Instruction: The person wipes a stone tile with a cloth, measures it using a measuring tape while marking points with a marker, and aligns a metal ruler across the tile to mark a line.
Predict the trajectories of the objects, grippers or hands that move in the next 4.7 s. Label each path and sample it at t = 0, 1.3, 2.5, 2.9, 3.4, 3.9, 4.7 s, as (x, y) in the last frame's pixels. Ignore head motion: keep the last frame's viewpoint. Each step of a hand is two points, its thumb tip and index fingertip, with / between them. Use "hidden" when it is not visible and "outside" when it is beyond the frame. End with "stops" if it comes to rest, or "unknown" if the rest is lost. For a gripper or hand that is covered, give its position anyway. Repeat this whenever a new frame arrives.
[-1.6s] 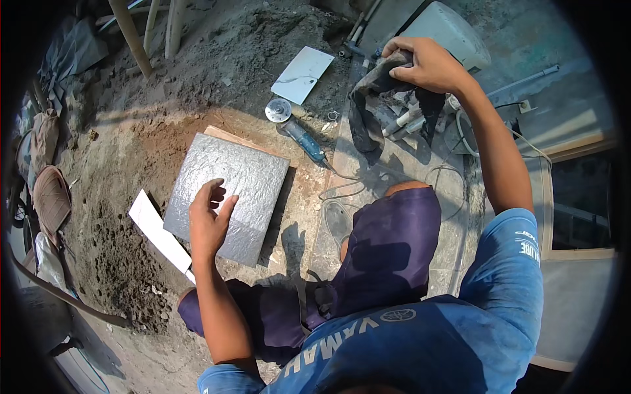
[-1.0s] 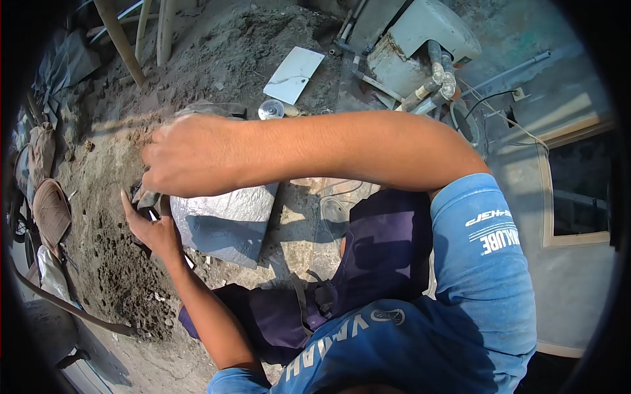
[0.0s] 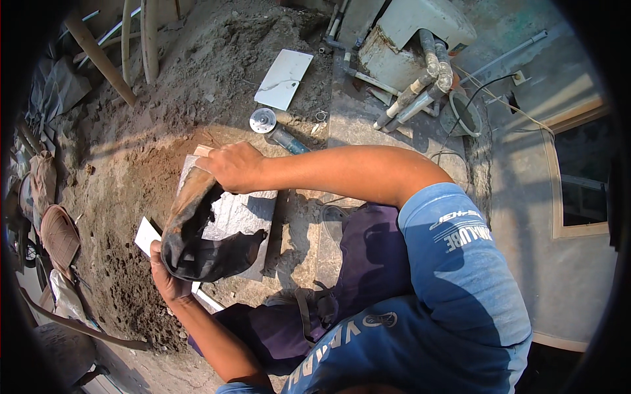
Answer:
dark dirty cloth: (192, 231) (193, 224) (220, 211) (257, 145) (219, 221) (204, 208) (215, 225)
left hand: (148, 256)/(168, 248) (160, 232)/(167, 216) (161, 233)/(147, 231) (214, 213)/(200, 212) (276, 244)/(233, 245) (209, 234)/(195, 236) (181, 306)/(175, 313)
right hand: (220, 172)/(209, 165) (218, 182)/(198, 174) (222, 222)/(207, 216) (247, 163)/(232, 155) (270, 187)/(244, 182) (215, 215)/(217, 182) (202, 226)/(186, 216)

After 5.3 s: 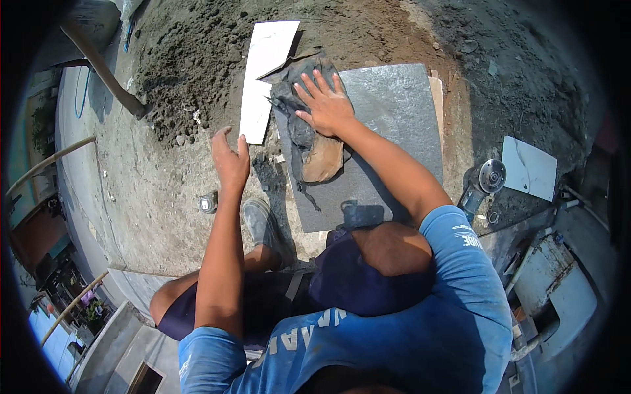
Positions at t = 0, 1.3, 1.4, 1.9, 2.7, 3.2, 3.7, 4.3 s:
dark dirty cloth: (311, 123) (314, 171) (317, 189) (341, 104) (403, 147) (333, 145) (406, 171) (285, 161)
left hand: (241, 138)/(229, 128) (271, 122)/(268, 109) (269, 122)/(266, 108) (283, 148)/(279, 131) (305, 153)/(299, 121) (293, 114)/(287, 101) (271, 114)/(265, 99) (219, 154)/(208, 142)
right hand: (302, 111)/(301, 84) (303, 178)/(298, 150) (316, 218)/(306, 193) (331, 80)/(341, 57) (408, 136)/(426, 127) (329, 148)/(333, 122) (406, 178)/(414, 163) (275, 163)/(262, 146)

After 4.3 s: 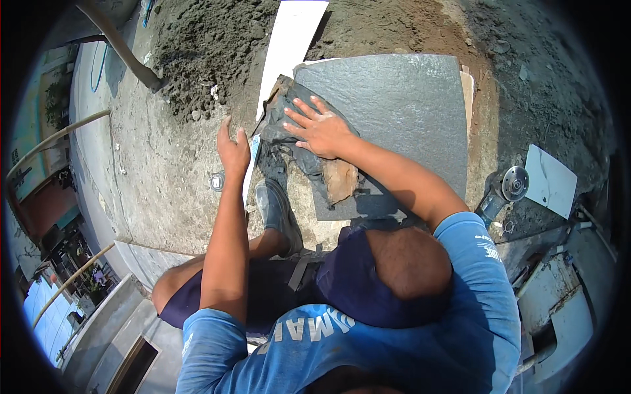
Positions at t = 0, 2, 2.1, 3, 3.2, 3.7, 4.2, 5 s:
dark dirty cloth: (308, 143) (522, 84) (518, 79) stops
gray square stone tile: (383, 133) (383, 133) (383, 133) (395, 125) (392, 116) (385, 132) stops
left hand: (239, 129)/(228, 116) (333, 89)/(327, 69) (336, 86)/(331, 65) (321, 62)/(307, 70) (305, 92)/(300, 107) (302, 134)/(300, 152) (302, 135)/(301, 150) (308, 140)/(305, 152)
right hand: (297, 143)/(286, 124) (535, 99)/(555, 95) (524, 110)/(545, 108) (457, 172)/(449, 168) (465, 128)/(466, 132) (455, 129)/(463, 130) (451, 140)/(463, 141) (447, 134)/(465, 130)

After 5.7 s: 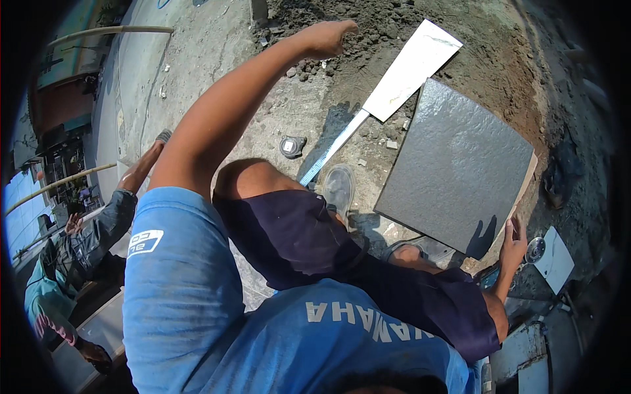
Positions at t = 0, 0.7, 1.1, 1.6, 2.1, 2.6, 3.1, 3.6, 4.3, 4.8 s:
gray square stone tile: (456, 167) (459, 171) (458, 167) (459, 173) (453, 180) (478, 187) stops
tape measure with yellow blade: (292, 147) (293, 106) (409, 82) (480, 113) (474, 126) (497, 181) (460, 146) (443, 129) (485, 134) (474, 133)
left hand: (342, 50)/(353, 38) (294, 119)/(296, 90) (398, 92)/(401, 86) (473, 118)/(466, 104) (467, 132)/(465, 113) (487, 192)/(486, 171) (465, 154)/(460, 147) (455, 132)/(445, 132) (505, 133)/(497, 138) (494, 139)/(486, 143)
right hand: (510, 221)/(516, 214) (494, 225)/(508, 217) (494, 234)/(504, 241) (458, 244)/(447, 245) (448, 253)/(439, 253) (487, 240)/(493, 231) (518, 213)/(519, 209) (471, 317)/(468, 304) (420, 326)/(441, 326) (383, 332)/(382, 326)

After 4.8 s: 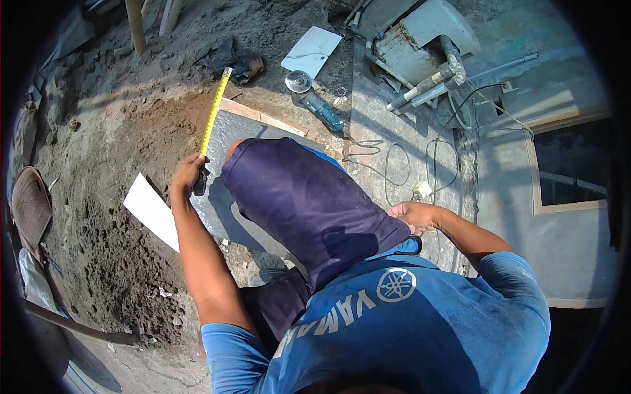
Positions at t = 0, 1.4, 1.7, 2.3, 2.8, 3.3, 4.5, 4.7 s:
tape measure with yellow blade: (199, 179) (269, 179) (282, 175) (252, 192) (251, 186) (285, 167) (216, 191) (205, 199)
white marker with red cap: hidden hidden hidden hidden hidden (412, 149) (280, 91) (249, 101)
left hand: (203, 157)/(208, 163) (301, 193)/(299, 180) (315, 205)/(310, 184) (297, 210)/(281, 188) (286, 199)/(282, 185) (300, 157)/(291, 148) (215, 169)/(215, 179) (202, 175)/(202, 184)
right hand: (389, 223)/(385, 225) (373, 217)/(367, 217) (378, 207)/(379, 209) (347, 215)/(331, 214) (341, 219)/(333, 213) (435, 145)/(429, 142) (254, 91)/(261, 90) (228, 106)/(236, 105)

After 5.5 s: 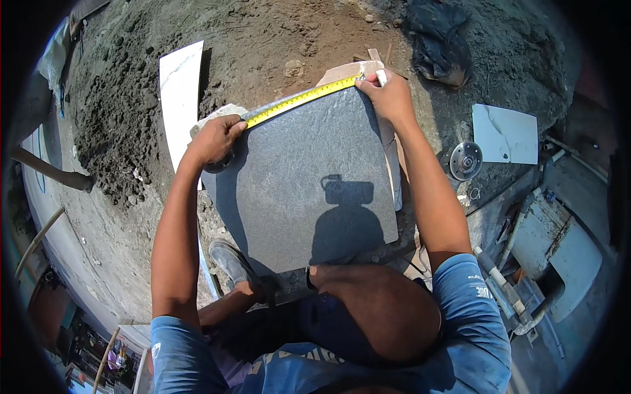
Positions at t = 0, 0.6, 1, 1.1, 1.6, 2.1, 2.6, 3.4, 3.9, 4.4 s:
tape measure with yellow blade: (221, 156) (223, 153) (227, 148) (233, 145) (234, 134) (236, 129) (236, 130) (239, 129) stops
white marker with red cap: (383, 81) (383, 84) (395, 149) (376, 190) (410, 216) (396, 255) (360, 328) (379, 360) (421, 371) (454, 368)
left hand: (244, 124)/(234, 134) (247, 122)/(237, 131) (245, 122)/(239, 125) (248, 120)/(242, 123) (245, 117)/(241, 119) (245, 116)/(242, 118) (247, 118)/(243, 118) (247, 116)/(245, 117) stops
right hand: (359, 84)/(370, 85) (361, 87)/(371, 80) (389, 131)/(376, 109) (369, 181)/(361, 158) (416, 239)/(413, 225) (407, 261)/(418, 235) (362, 335)/(332, 308) outside outside outside

